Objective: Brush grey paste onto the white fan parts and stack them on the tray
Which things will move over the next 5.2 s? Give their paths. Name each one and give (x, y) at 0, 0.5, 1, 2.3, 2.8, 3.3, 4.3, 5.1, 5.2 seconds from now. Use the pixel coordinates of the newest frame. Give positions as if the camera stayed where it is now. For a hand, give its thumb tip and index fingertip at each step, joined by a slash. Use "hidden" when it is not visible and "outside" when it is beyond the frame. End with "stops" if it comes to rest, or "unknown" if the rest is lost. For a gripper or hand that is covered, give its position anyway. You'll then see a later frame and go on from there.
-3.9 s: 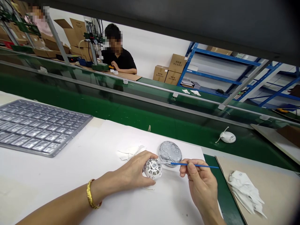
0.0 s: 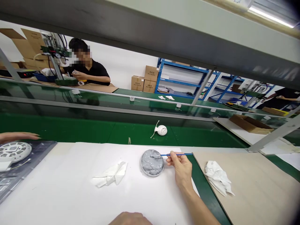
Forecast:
thin blue paste brush: (174, 154) (176, 154) (176, 153) (176, 155) (175, 155) (175, 156) (169, 163) (166, 170) (166, 171)
round white plastic fan part: (162, 130) (162, 130) (154, 130) (136, 131) (129, 132) (125, 135) (135, 182) stops
right hand: (172, 152)/(172, 154) (175, 150)/(174, 153) (177, 150)/(175, 153) (173, 152)/(173, 154) (173, 152)/(172, 153) (173, 152)/(172, 154) (171, 158)/(169, 162) (164, 170)/(163, 170) (165, 170)/(163, 171)

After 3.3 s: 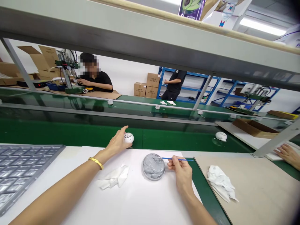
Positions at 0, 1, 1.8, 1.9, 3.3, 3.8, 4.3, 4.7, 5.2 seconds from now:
thin blue paste brush: (176, 159) (170, 166) (167, 173) (167, 174) hidden (173, 161) (177, 158) stops
round white plastic fan part: (128, 139) (137, 183) (136, 183) (136, 183) (67, 162) (4, 157) (21, 154) stops
left hand: (131, 143)/(128, 126) (138, 201)/(138, 162) (138, 200)/(138, 162) (138, 200)/(138, 162) (93, 167)/(77, 140) (31, 158)/outside unknown
right hand: (174, 156)/(173, 158) (171, 162)/(170, 165) (165, 172)/(164, 173) (165, 173)/(164, 174) unknown

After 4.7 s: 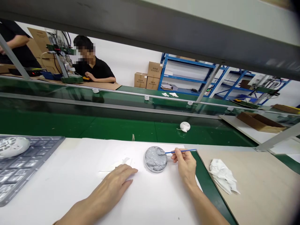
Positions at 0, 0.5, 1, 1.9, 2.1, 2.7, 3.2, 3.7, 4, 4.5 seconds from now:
round white plastic fan part: (185, 126) (185, 126) (185, 126) (185, 126) (185, 126) (185, 126) (185, 126) (152, 122) (141, 118) (144, 169)
left hand: (129, 178)/(137, 172) (128, 177)/(135, 173) (128, 178)/(136, 175) (127, 179)/(136, 176) (128, 178)/(135, 175) (129, 178)/(135, 174) (140, 139)/(151, 135) (155, 128)/(155, 124) (144, 120)/(143, 116) (130, 178)/(133, 152)
right hand: (177, 149)/(176, 152) (179, 148)/(178, 152) (178, 149)/(178, 152) (179, 147)/(179, 150) (180, 147)/(179, 151) (178, 147)/(177, 150) (184, 148)/(182, 151) (182, 148)/(180, 151) (177, 148)/(176, 151) (178, 148)/(177, 150)

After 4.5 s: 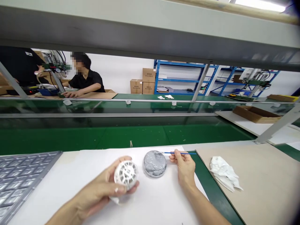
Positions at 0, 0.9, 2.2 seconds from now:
thin blue paste brush: (178, 153) (176, 154) (168, 171)
round white plastic fan part: (126, 174) (139, 199) (125, 189)
left hand: (126, 186)/(130, 159) (138, 216)/(148, 183) (140, 198)/(141, 175)
right hand: (176, 149)/(176, 152) (175, 150)/(175, 153) (167, 169)/(165, 171)

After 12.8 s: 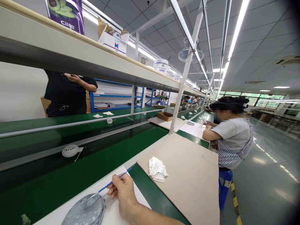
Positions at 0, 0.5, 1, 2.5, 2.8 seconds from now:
round white plastic fan part: (70, 151) (70, 151) (70, 151) hidden outside
right hand: (115, 173)/(115, 180) (115, 172)/(115, 180) (113, 181)/(114, 186) (114, 177)/(114, 185) (115, 181)/(116, 186)

